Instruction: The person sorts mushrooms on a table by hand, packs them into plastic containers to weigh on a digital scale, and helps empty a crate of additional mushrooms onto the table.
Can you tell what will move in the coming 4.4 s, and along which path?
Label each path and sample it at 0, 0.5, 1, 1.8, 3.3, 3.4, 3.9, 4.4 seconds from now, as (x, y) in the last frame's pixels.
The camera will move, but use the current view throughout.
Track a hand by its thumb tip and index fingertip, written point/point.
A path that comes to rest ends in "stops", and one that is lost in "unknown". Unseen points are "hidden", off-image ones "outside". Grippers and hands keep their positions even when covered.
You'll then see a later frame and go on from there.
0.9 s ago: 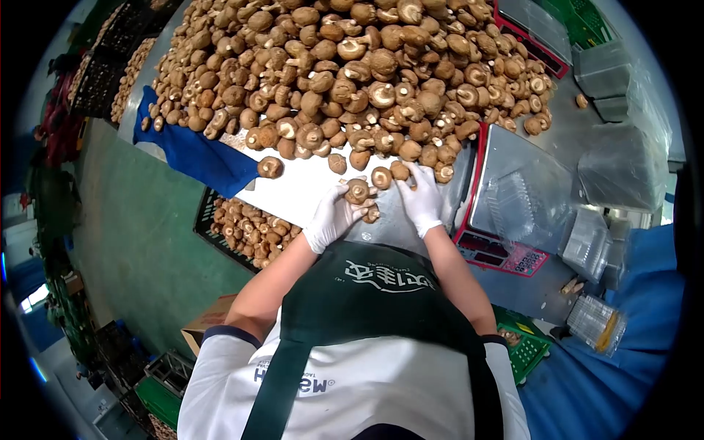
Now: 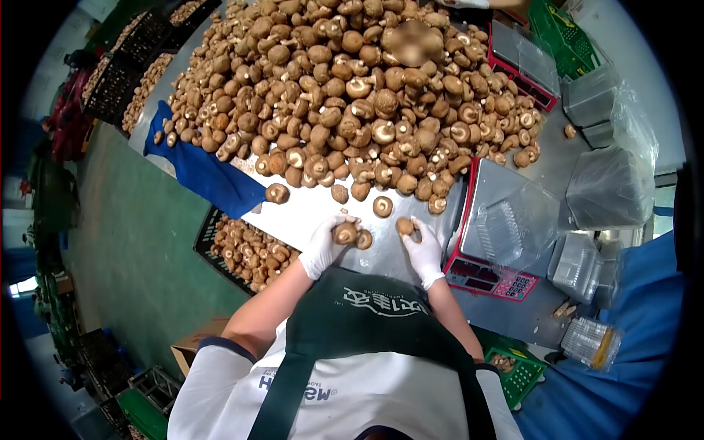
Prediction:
brown shiitake mushroom with short stem: (345, 233) (348, 236) (342, 220) (323, 217) hidden hidden hidden hidden
small round brown mushroom: (406, 225) (405, 231) (399, 215) (365, 209) hidden hidden hidden hidden
handful of shiitake mushrooms: hidden hidden hidden hidden hidden hidden (317, 142) (291, 181)
left hand: (342, 217)/(353, 221) (350, 225)/(354, 216) (346, 225)/(348, 213) (318, 175)/(306, 154) (349, 213)/(340, 183) (344, 214)/(337, 190) (319, 153)/(305, 134) (287, 176)/(286, 163)
right hand: (403, 237)/(412, 219) (358, 208)/(355, 182) (392, 217)/(394, 212) (355, 188)/(357, 179) (365, 193)/(352, 194) (357, 195)/(353, 193) (338, 160)/(341, 141) (367, 191)/(369, 180)

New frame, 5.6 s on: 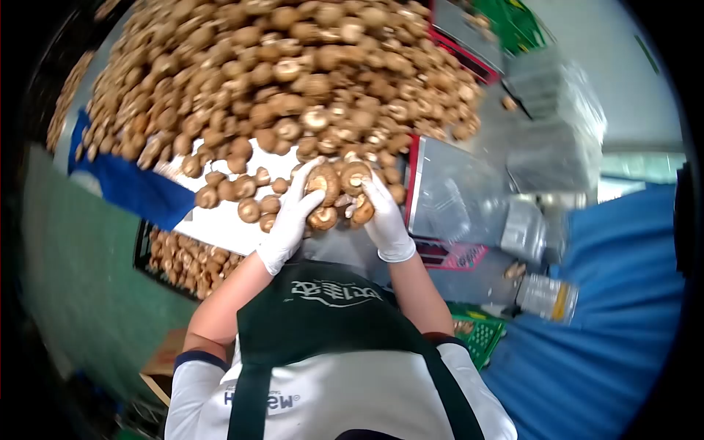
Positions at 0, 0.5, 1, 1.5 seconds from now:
handful of shiitake mushrooms: (338, 194) (459, 208) (444, 205) (444, 205)
large brown shiitake mushroom: hidden hidden (257, 142) (266, 210)
left hand: (322, 191)/(324, 164) (445, 216)/(462, 186) (267, 149)/(248, 132) (240, 196)/(264, 186)
right hand: (364, 182)/(356, 163) (473, 204)/(482, 188) (287, 135)/(287, 121) (274, 228)/(271, 200)

